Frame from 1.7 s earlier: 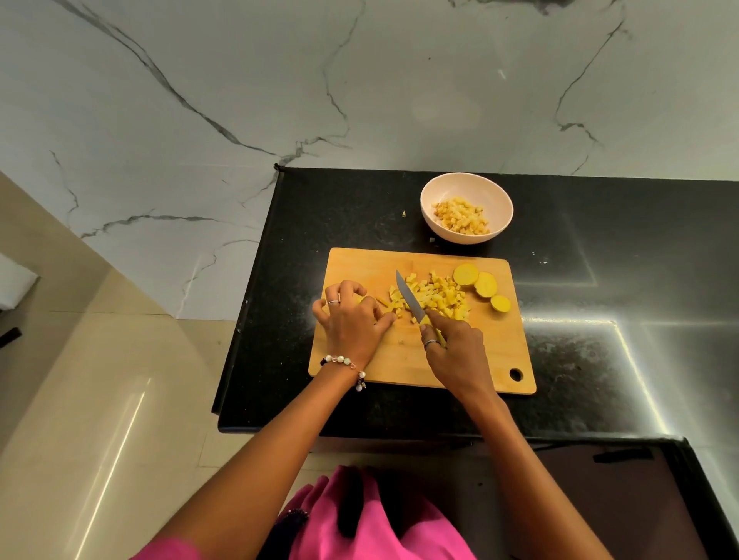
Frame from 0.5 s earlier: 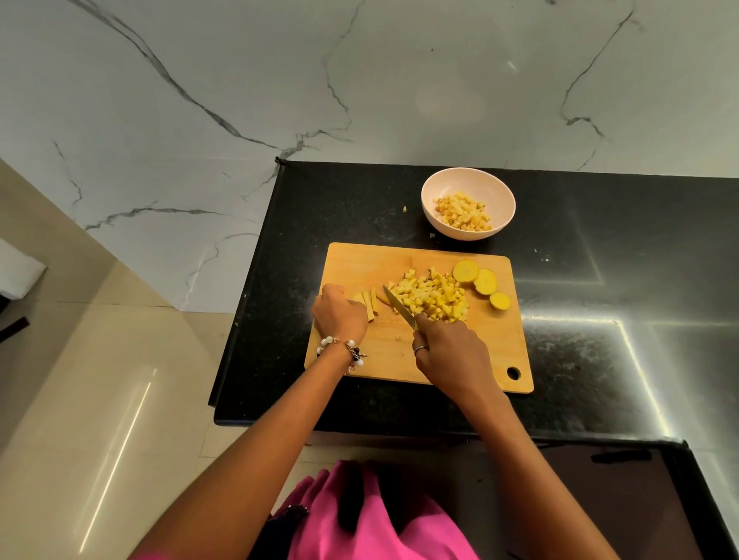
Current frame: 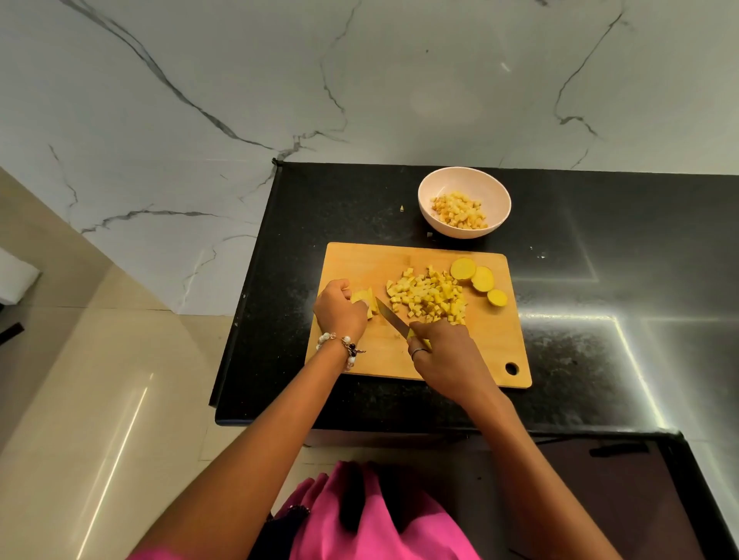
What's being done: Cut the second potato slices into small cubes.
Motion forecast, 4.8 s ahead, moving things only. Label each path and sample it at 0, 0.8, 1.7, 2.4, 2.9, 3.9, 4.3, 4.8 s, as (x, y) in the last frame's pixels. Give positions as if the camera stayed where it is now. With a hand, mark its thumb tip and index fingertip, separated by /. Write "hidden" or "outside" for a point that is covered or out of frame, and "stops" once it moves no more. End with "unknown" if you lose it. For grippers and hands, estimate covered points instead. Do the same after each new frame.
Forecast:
small knife with yellow handle: (408, 333) (413, 322) (398, 330) (400, 320) (391, 324) (382, 326) (384, 341) (377, 324)
left hand: (360, 301)/(345, 281) (374, 312)/(370, 267) (372, 310)/(351, 284) (374, 316)/(359, 274) (374, 308)/(361, 279) (367, 308)/(361, 284) (365, 307)/(359, 286) (365, 308)/(352, 283)
right hand: (413, 331)/(410, 327) (417, 327)/(415, 304) (399, 340)/(402, 311) (402, 329)/(404, 300) (392, 334)/(395, 300) (384, 339)/(387, 304) (396, 404)/(395, 356) (378, 339)/(383, 302)

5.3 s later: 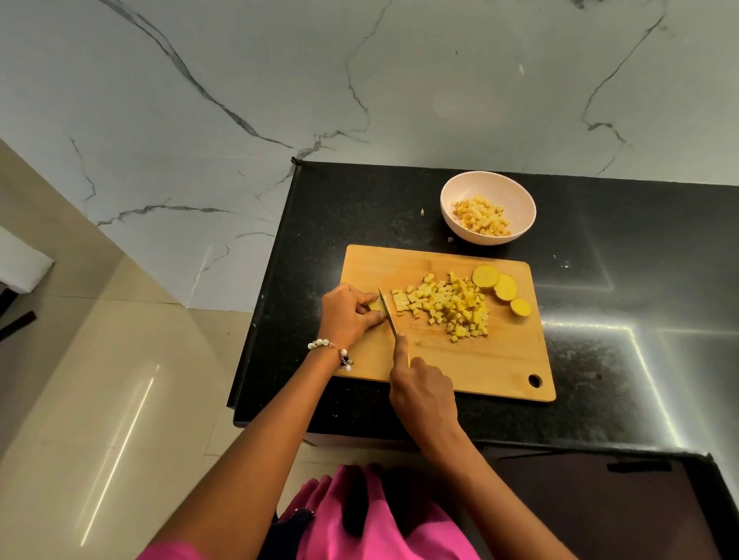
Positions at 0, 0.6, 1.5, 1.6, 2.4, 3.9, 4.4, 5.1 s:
small knife with yellow handle: (397, 338) (397, 331) (399, 334) (399, 334) (397, 346) (446, 335) (483, 332) (536, 324)
potato slice cut into strips: (378, 304) (378, 304) (377, 305) (376, 305) (374, 306) (407, 297) hidden hidden
left hand: (384, 311)/(373, 290) (380, 317)/(370, 293) (381, 313)/(370, 294) (380, 315)/(368, 294) (375, 314)/(370, 299) (371, 301)/(386, 283) (407, 313)/(443, 294) (451, 287)/(452, 263)
right hand: (402, 376)/(404, 329) (399, 347)/(404, 309) (406, 384)/(411, 342) (401, 359)/(406, 322) (406, 413)/(407, 364) (448, 364)/(449, 332) (507, 370)/(491, 335) (536, 343)/(543, 324)

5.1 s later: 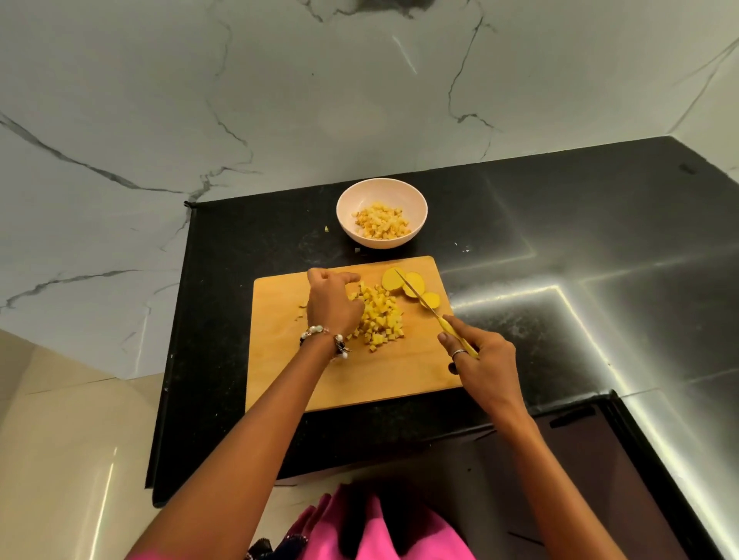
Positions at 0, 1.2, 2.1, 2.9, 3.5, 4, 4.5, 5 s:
small knife with yellow handle: (438, 315) (362, 375) (374, 333) (351, 360) (342, 361) (343, 365) (348, 383) (336, 368)
large round potato slice: (394, 278) (290, 309) (313, 337) (321, 338) stops
left hand: (358, 298)/(355, 274) (314, 318)/(281, 292) (331, 352)/(305, 311) (335, 354)/(315, 313) (334, 352)/(317, 316) (329, 355)/(313, 314) (329, 353)/(314, 316) (322, 355)/(305, 314)
right hand: (440, 334)/(445, 313) (378, 381)/(375, 370) (391, 355)/(390, 335) (359, 380)/(362, 345) (356, 391)/(355, 345) (357, 388)/(356, 347) (369, 458)/(365, 402) (354, 396)/(350, 354)

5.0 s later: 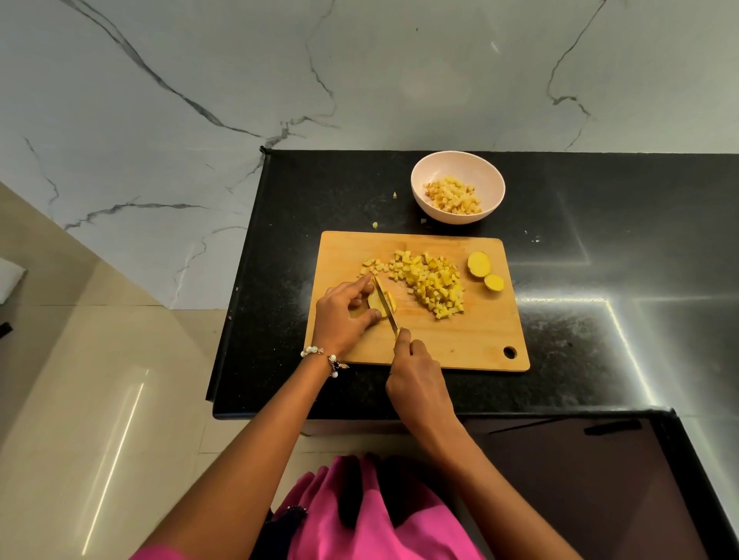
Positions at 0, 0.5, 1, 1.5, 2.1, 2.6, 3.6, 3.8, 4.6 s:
small knife with yellow handle: (395, 328) (402, 347) (395, 333) (397, 347) (420, 320) (424, 324) (424, 324) (409, 334) (444, 341)
left hand: (380, 315)/(370, 272) (381, 314)/(366, 270) (378, 314)/(358, 267) (380, 311)/(358, 269) (358, 279)/(358, 266) (368, 281)/(374, 275) (368, 279)/(385, 270) (351, 280)/(371, 267) (362, 306)/(386, 292)
right hand: (408, 358)/(410, 318) (412, 383)/(413, 337) (406, 359)/(407, 317) (411, 376)/(409, 332) (425, 340)/(433, 306) (430, 339)/(435, 311) (428, 334)/(435, 310) (419, 348)/(420, 320) (454, 357)/(455, 332)

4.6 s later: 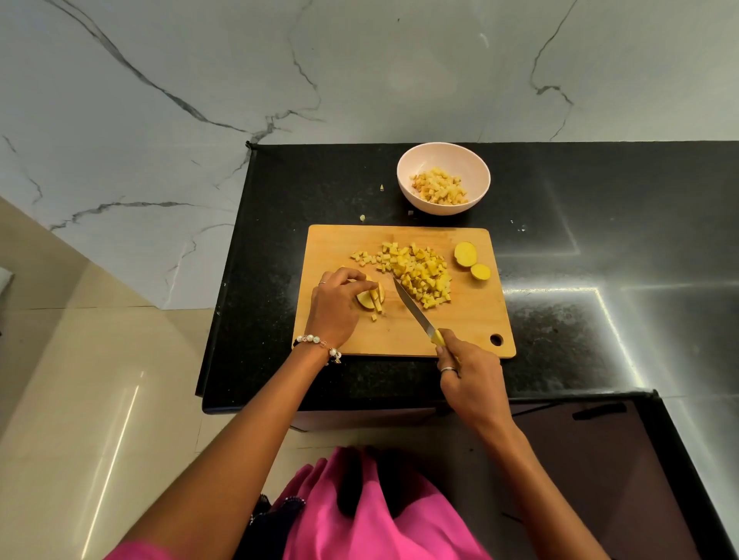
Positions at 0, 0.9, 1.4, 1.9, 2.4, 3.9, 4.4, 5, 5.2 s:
small knife with yellow handle: (431, 330) (433, 319) (428, 322) (413, 345) (426, 326) (382, 320) (386, 323) (383, 336) (384, 327)
large round potato slice: (371, 298) (371, 294) (368, 288) (356, 293) stops
left hand: (350, 298)/(374, 283) (393, 301)/(373, 275) (379, 290)/(357, 277) (360, 301)/(359, 271) (357, 307)/(349, 278) stops
right hand: (440, 345)/(441, 320) (442, 332)/(446, 307) (435, 333)/(438, 309) (423, 352)/(418, 333) (436, 331)/(431, 314) (397, 348)/(396, 311) (393, 342)/(396, 304) (400, 402)/(397, 355) (395, 348)/(396, 310)

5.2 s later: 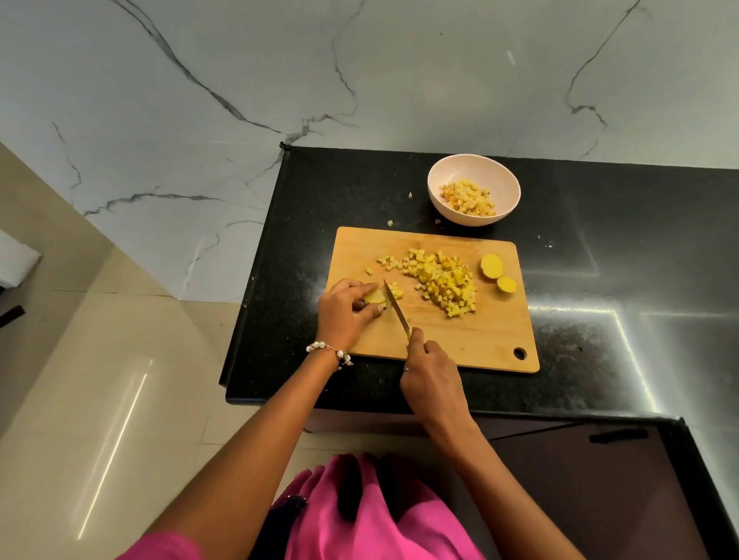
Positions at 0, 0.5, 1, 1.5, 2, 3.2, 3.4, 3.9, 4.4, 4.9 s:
small knife with yellow handle: (409, 331) (393, 323) (405, 330) (393, 329) (392, 337) (389, 338) (399, 335) (385, 342) (418, 321) (456, 309)
large round potato slice: (379, 294) (379, 297) (376, 296) (374, 300) (373, 298) (372, 299) (374, 299) (388, 294) (412, 284) hidden
left hand: (382, 307)/(374, 281) (378, 305)/(371, 279) (379, 304)/(363, 270) (372, 301)/(363, 289) (374, 301)/(364, 291) (370, 304)/(362, 297) (371, 303)/(362, 295) (332, 284)/(339, 278) (355, 294)/(356, 282) (356, 292)/(360, 281)
right hand: (419, 353)/(421, 316) (407, 350)/(408, 315) (416, 355)/(417, 313) (404, 349)/(405, 308) (405, 405)/(406, 355) (403, 395)/(401, 354) (413, 382)/(413, 341) (397, 358)/(394, 321) (429, 344)/(430, 307) (464, 322)/(468, 298)

